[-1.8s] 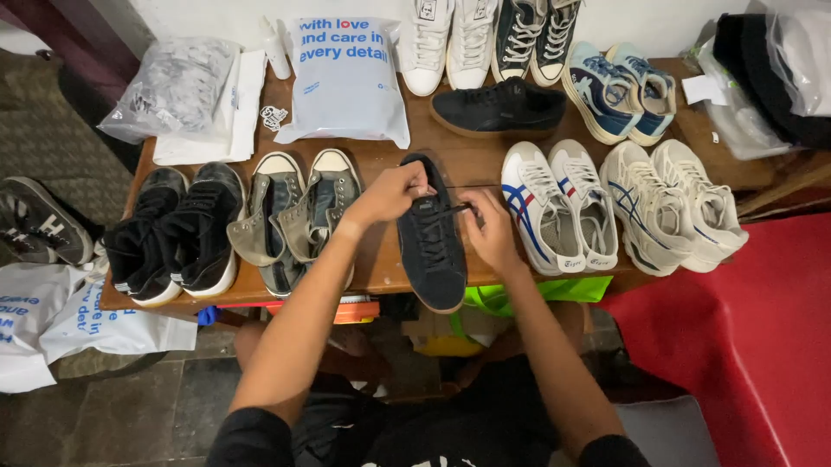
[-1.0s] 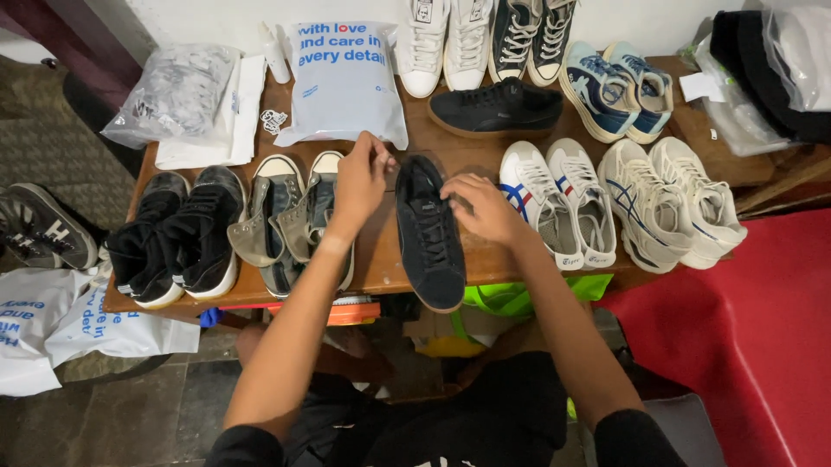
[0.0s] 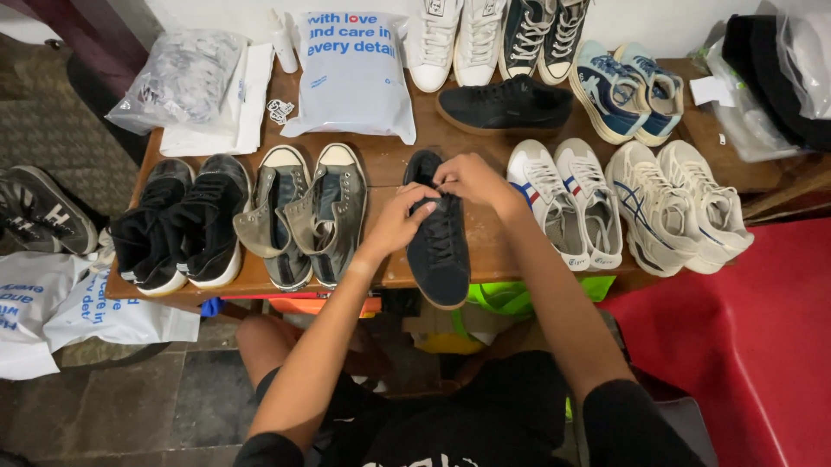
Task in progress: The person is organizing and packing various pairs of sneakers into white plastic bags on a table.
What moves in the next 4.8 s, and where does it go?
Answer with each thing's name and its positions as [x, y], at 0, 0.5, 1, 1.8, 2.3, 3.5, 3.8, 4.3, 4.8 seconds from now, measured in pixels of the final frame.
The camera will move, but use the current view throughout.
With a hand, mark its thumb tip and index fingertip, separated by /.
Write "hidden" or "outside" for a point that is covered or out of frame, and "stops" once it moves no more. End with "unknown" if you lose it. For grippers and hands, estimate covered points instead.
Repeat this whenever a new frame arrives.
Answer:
black suede sneaker: [436, 233] [434, 232] [434, 220] [427, 207] [424, 205] [425, 206] [425, 207] [416, 210] [415, 214]
black suede sneaker: [505, 106] [505, 106] [505, 106] [505, 106] [498, 109] [487, 189] [479, 194] [470, 214] [469, 213]
left hand: [433, 203]/[441, 197] [421, 228]/[399, 197] [418, 230]/[406, 202] [416, 222]/[397, 191] [413, 221]/[394, 188] [414, 222]/[395, 192] [412, 223]/[395, 193] [404, 226]/[387, 195] [390, 297]/[391, 274]
right hand: [439, 188]/[437, 188] [427, 176]/[421, 175] [452, 209]/[455, 194] [449, 190]/[463, 168] [509, 88]/[530, 105] [486, 155]/[485, 146] [489, 164]/[489, 153] [476, 192]/[474, 182] [484, 215]/[497, 193]

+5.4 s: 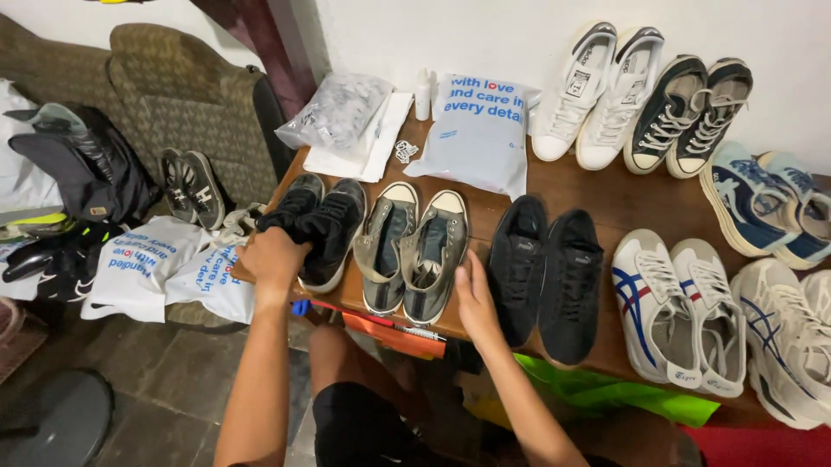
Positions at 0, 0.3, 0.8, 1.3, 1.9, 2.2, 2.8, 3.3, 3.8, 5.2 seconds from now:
pair of black high-top sneakers: [309, 230] [293, 219] [182, 178] [172, 187] [328, 199] [391, 216] [427, 247] [439, 246] [436, 242] [437, 236]
pair of olive canvas high-tops: [412, 253] [410, 252] [399, 250] [326, 245] [314, 236] [307, 231] stops
pair of white sneakers with blue and red stripes: [678, 311] [678, 311] [678, 311] [678, 311] [678, 311] [678, 311] [678, 311] [678, 311] [678, 311] [753, 295]
left hand: [313, 244]/[286, 249] [284, 233]/[263, 243] [164, 213]/[138, 236] [149, 228]/[121, 249] [307, 227]/[278, 245] [343, 219]/[342, 196] [417, 197]/[431, 217] [425, 187]/[453, 190] [468, 295]/[474, 263] [465, 287]/[473, 259]
right hand: [460, 269]/[471, 250] [452, 252]/[465, 239] [436, 250]/[451, 236] [362, 244]/[384, 232] [365, 296]/[368, 266] [468, 351]/[459, 329] [545, 376]/[530, 361] [588, 355]/[589, 339] [569, 287]/[602, 272] outside/[807, 273]

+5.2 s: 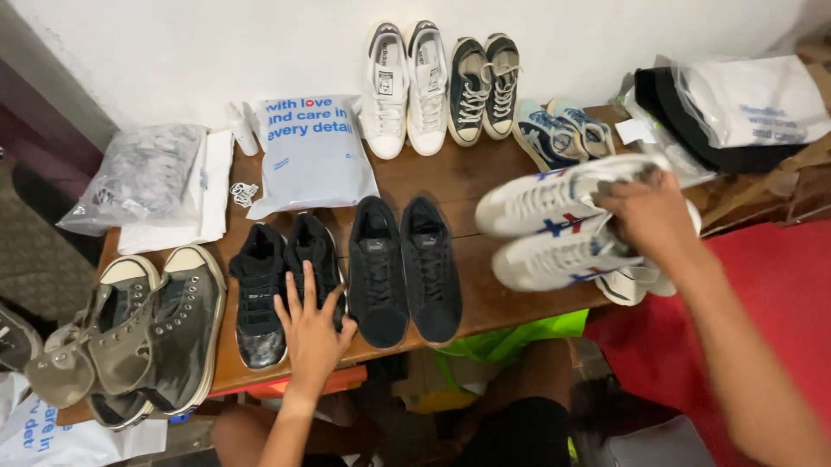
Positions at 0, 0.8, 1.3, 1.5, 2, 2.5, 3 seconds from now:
pair of white sneakers with blue and red stripes: [571, 224] [518, 250] [514, 248] [500, 251] [486, 254] [484, 253] [480, 249]
left hand: [344, 317]/[342, 286] [344, 318]/[341, 287] [346, 311]/[340, 286] [343, 312]/[337, 285] [335, 321]/[333, 293] [306, 254]/[296, 241] [295, 263]/[286, 250]
right hand: [619, 223]/[594, 196] [506, 218]/[497, 229] [528, 209]/[537, 209] [515, 213]/[526, 214] [502, 211]/[517, 214] [490, 271]/[530, 242] [479, 273]/[525, 241]

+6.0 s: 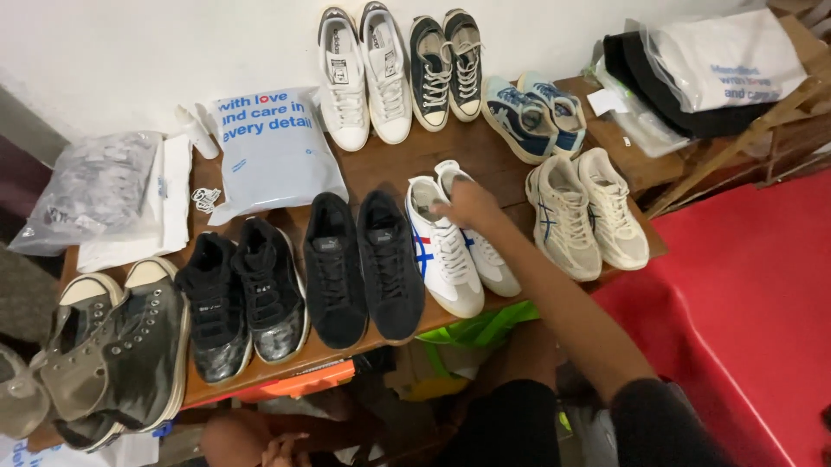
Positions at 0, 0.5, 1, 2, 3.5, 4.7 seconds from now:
black suede sneaker: [335, 271] [335, 271] [335, 271] [326, 278] [280, 315] [280, 315]
pair of white sneakers with blue and red stripes: [460, 240] [477, 239] [483, 237] stops
left hand: [303, 454]/[307, 430] [300, 459]/[306, 435] [308, 452]/[310, 432] [297, 460]/[302, 441] [72, 230]/[88, 232] [60, 226]/[80, 234]
right hand: [430, 207]/[451, 199] [471, 209]/[472, 205] [581, 185]/[591, 181] [344, 229]/[366, 228] [287, 329]/[282, 295] [288, 331]/[281, 304]

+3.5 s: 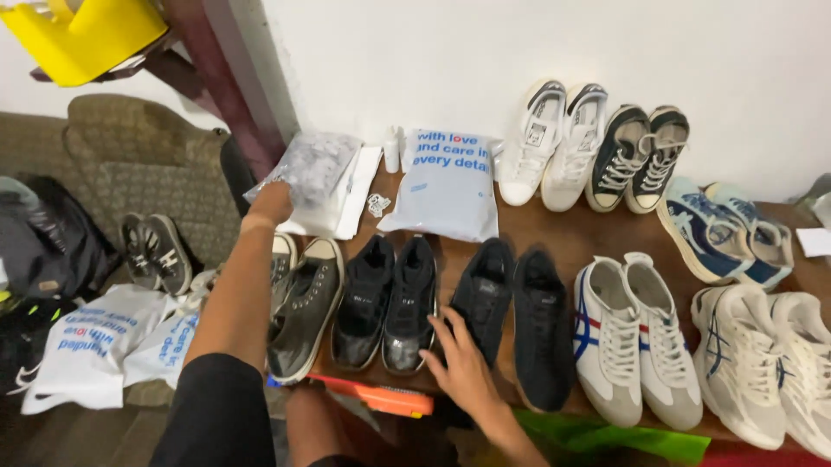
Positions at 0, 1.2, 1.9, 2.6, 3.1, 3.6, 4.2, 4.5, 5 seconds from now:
handful of small white sachets: hidden hidden hidden [479, 285] [532, 280] [509, 292] [501, 292] [517, 302] [543, 317]
left hand: [280, 198]/[288, 203] [274, 192]/[284, 202] [267, 182]/[275, 191] [479, 287]/[495, 284] [531, 282]/[533, 265] [495, 257]/[512, 249] [492, 272]/[489, 256] [505, 281]/[504, 259] [517, 300]/[536, 273]
right hand: [422, 350]/[428, 317] [420, 352]/[422, 324] [423, 353]/[425, 323] [515, 250]/[483, 233] [541, 269]/[522, 249] [544, 261]/[538, 242] [511, 302]/[522, 283] [536, 288]/[520, 272] [552, 292]/[540, 282]

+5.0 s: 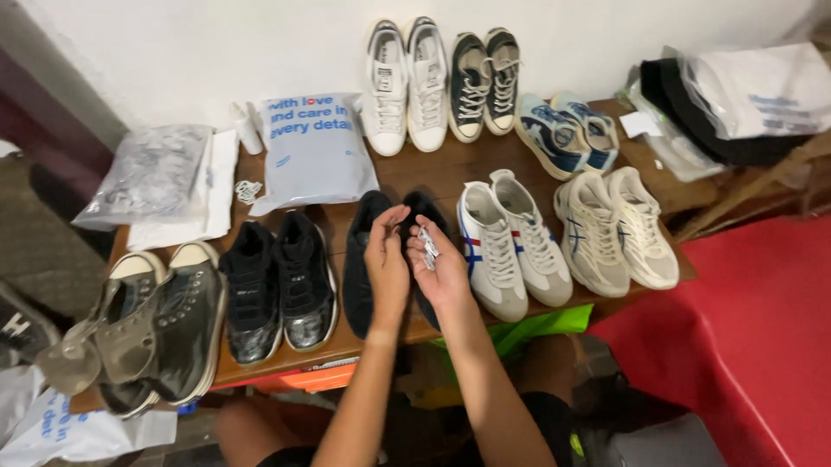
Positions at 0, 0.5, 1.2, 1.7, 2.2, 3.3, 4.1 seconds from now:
handful of small white sachets: [427, 248] [569, 205] [615, 198] [647, 176] [632, 186] [529, 193] [489, 192]
left hand: [394, 238]/[402, 208] [397, 255]/[408, 243] [380, 283]/[393, 268] [376, 288]/[389, 272] [373, 290]/[389, 272] [374, 293]/[389, 276] [377, 296]/[391, 280]
right hand: [428, 222]/[417, 217] [563, 185]/[555, 182] [600, 185]/[609, 203] [649, 176]/[650, 173] [643, 178]/[636, 182] [522, 196]/[529, 205] [482, 193]/[481, 192]

